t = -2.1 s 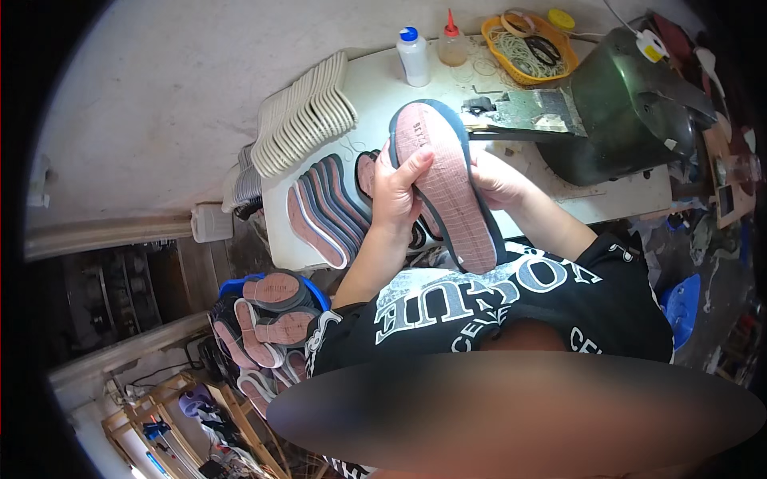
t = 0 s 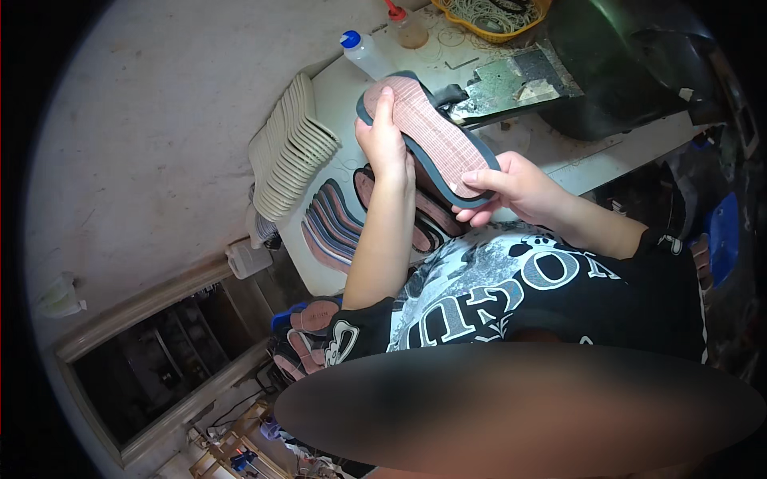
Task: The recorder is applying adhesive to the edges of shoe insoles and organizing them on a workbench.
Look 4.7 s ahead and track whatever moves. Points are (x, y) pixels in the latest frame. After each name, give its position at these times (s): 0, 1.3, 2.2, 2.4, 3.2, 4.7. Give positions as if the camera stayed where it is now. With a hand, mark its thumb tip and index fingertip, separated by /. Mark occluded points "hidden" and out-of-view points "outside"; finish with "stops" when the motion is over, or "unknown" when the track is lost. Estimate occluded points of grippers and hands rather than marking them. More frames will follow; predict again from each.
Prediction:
pink insole with black edging and black top: (428, 138) (413, 123) (439, 197) (460, 177) (430, 137) (413, 145)
left hand: (384, 93)/(385, 90) (409, 114)/(393, 110) (424, 134)/(416, 158) (424, 129)/(417, 156) (414, 122)/(407, 112) (413, 142)/(396, 128)
right hand: (467, 178)/(458, 195) (438, 118)/(425, 140) (437, 132)/(433, 141) (448, 148)/(445, 154) (452, 141)/(443, 148) (439, 130)/(428, 147)

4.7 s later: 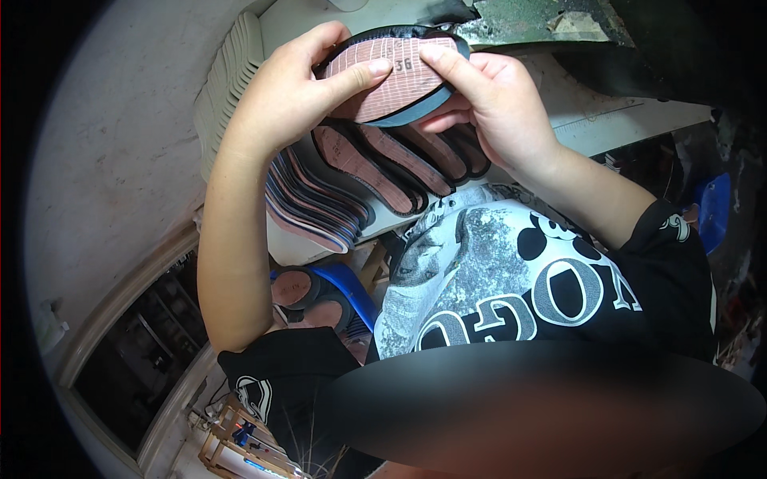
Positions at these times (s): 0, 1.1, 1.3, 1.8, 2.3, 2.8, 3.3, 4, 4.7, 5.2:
pink insole with black edging and black top: (383, 79) (390, 140) (454, 160) (486, 148) (461, 141) (438, 115) (342, 175) (348, 237) (369, 247) (377, 249)
left hand: (384, 74)/(356, 55) (404, 90)/(378, 91) (453, 99)/(426, 129) (454, 106)/(439, 140) (426, 64)/(403, 105) (384, 51)/(363, 90) (271, 130)/(298, 103) (389, 237)/(353, 210) (374, 245)/(329, 188) (395, 257)/(295, 196)
right hand: (432, 52)/(410, 82) (461, 65)/(423, 89) (467, 82)/(442, 95) (498, 163)/(467, 140) (455, 130)/(434, 129) (476, 173)/(471, 187) (410, 242)/(414, 237) (432, 218)/(449, 206) (487, 201)/(463, 230) (502, 223)/(480, 230)

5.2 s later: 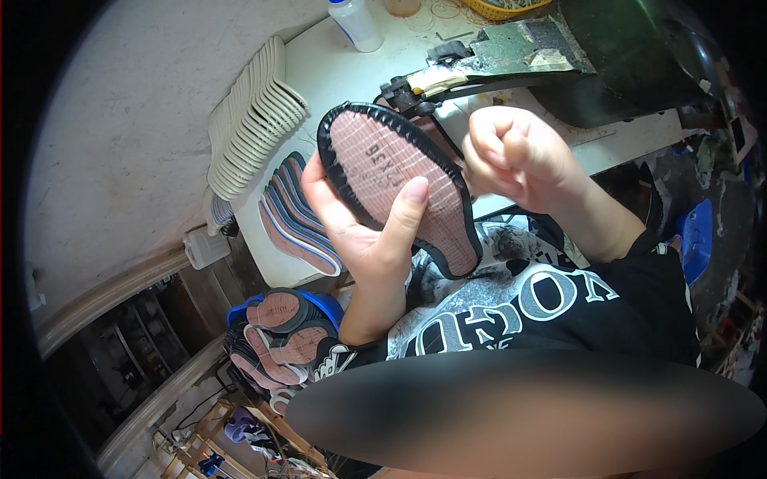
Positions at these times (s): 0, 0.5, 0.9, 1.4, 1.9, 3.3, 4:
pink insole with black edging and black top: (401, 182) (414, 154) (407, 154) (412, 154) (406, 172) (410, 170) (405, 223)
left hand: (418, 184)/(341, 137) (461, 184)/(418, 155) (446, 189)/(416, 171) (448, 191)/(417, 182) (447, 198)/(414, 192) (436, 197)/(412, 195) (449, 219)/(381, 139)
right hand: (499, 137)/(483, 158) (449, 174)/(455, 173) (438, 180)/(441, 171) (440, 178)/(442, 175) (442, 181)/(449, 202) (442, 177)/(434, 190) (456, 170)/(443, 179)

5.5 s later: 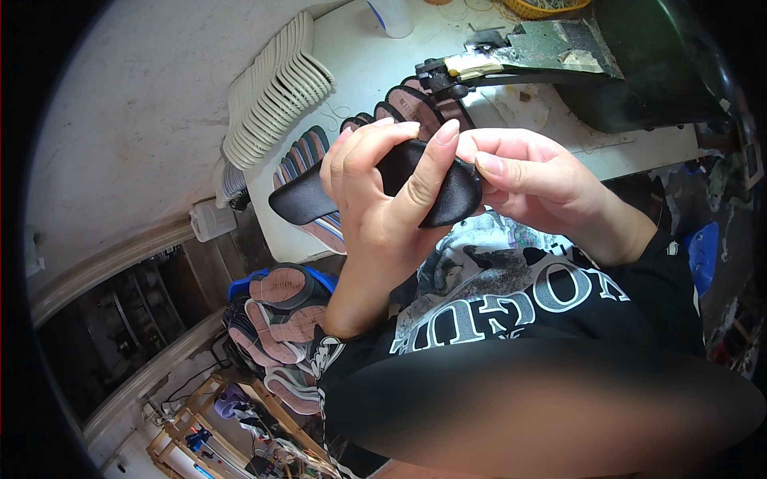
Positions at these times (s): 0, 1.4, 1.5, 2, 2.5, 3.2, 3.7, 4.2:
pink insole with black edging and black top: (393, 180) (425, 76) (419, 99) (445, 228) (458, 239) (302, 271) (310, 255) (325, 256)
left hand: (466, 201)/(456, 131) (439, 38)/(428, 55) (403, 48)/(415, 66) (420, 183)/(445, 199) (471, 236)/(457, 195) (281, 251)/(259, 229) (288, 241)/(273, 218) (307, 235)/(291, 211)
right hand: (485, 156)/(469, 183) (479, 59)/(467, 83) (474, 83)/(467, 108) (486, 211)/(475, 205) (502, 202)/(501, 188) (321, 69)/(312, 54) (377, 14)/outside (399, 3)/outside

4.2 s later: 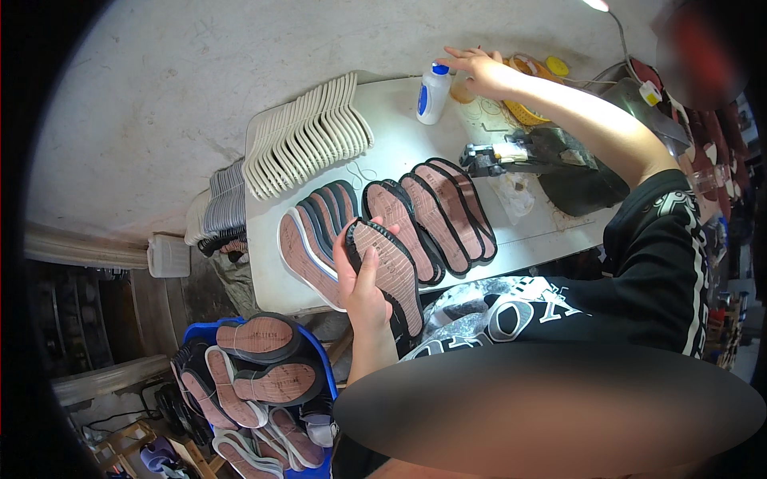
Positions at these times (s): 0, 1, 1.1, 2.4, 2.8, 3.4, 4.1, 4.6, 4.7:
pink insole with black edging and black top: (388, 275) (439, 235) (447, 235) (478, 240) (473, 235) (490, 232) (548, 218) (521, 211) (520, 213)
left hand: (374, 250)/(358, 223) (450, 243)/(404, 189) (457, 243)/(413, 188) (484, 255)/(451, 188) (483, 249)/(442, 187) (500, 239)/(464, 179) (576, 258)/(546, 177) (543, 243)/(555, 179) (542, 244)/(554, 181)
right hand: (475, 83)/(442, 64) (489, 208)/(444, 194) (485, 220)/(442, 200) (497, 226)/(473, 202) (490, 233)/(461, 204) (507, 236)/(484, 213) (570, 195)/(566, 212) (575, 200)/(568, 208) (574, 201)/(568, 208)

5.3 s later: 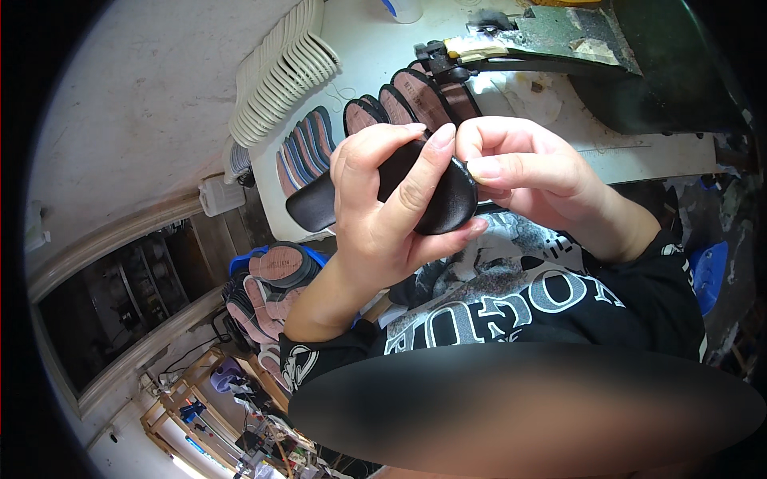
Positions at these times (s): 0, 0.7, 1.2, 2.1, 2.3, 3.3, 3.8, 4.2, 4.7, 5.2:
pink insole with black edging and black top: (393, 186) (456, 228) (455, 210) (461, 213) (463, 214) (436, 204) (442, 201) (448, 199) (454, 220) (464, 248)
left hand: (469, 222)/(444, 132) (455, 244)/(484, 212) (449, 159)/(460, 162) (449, 183)/(457, 179) (470, 211)/(472, 183) (511, 261)/(441, 133) (505, 241)/(451, 133) (503, 241)/(446, 137) (464, 255)/(487, 174) (455, 227)/(506, 220)
right hand: (483, 166)/(479, 177) (505, 223)/(477, 208) (474, 157)/(491, 147) (490, 174)/(499, 169) (497, 183)/(498, 174) (493, 206)/(490, 136) (498, 205)/(465, 149) (495, 198)/(468, 173) (498, 195)/(498, 154) (491, 207)/(485, 207)

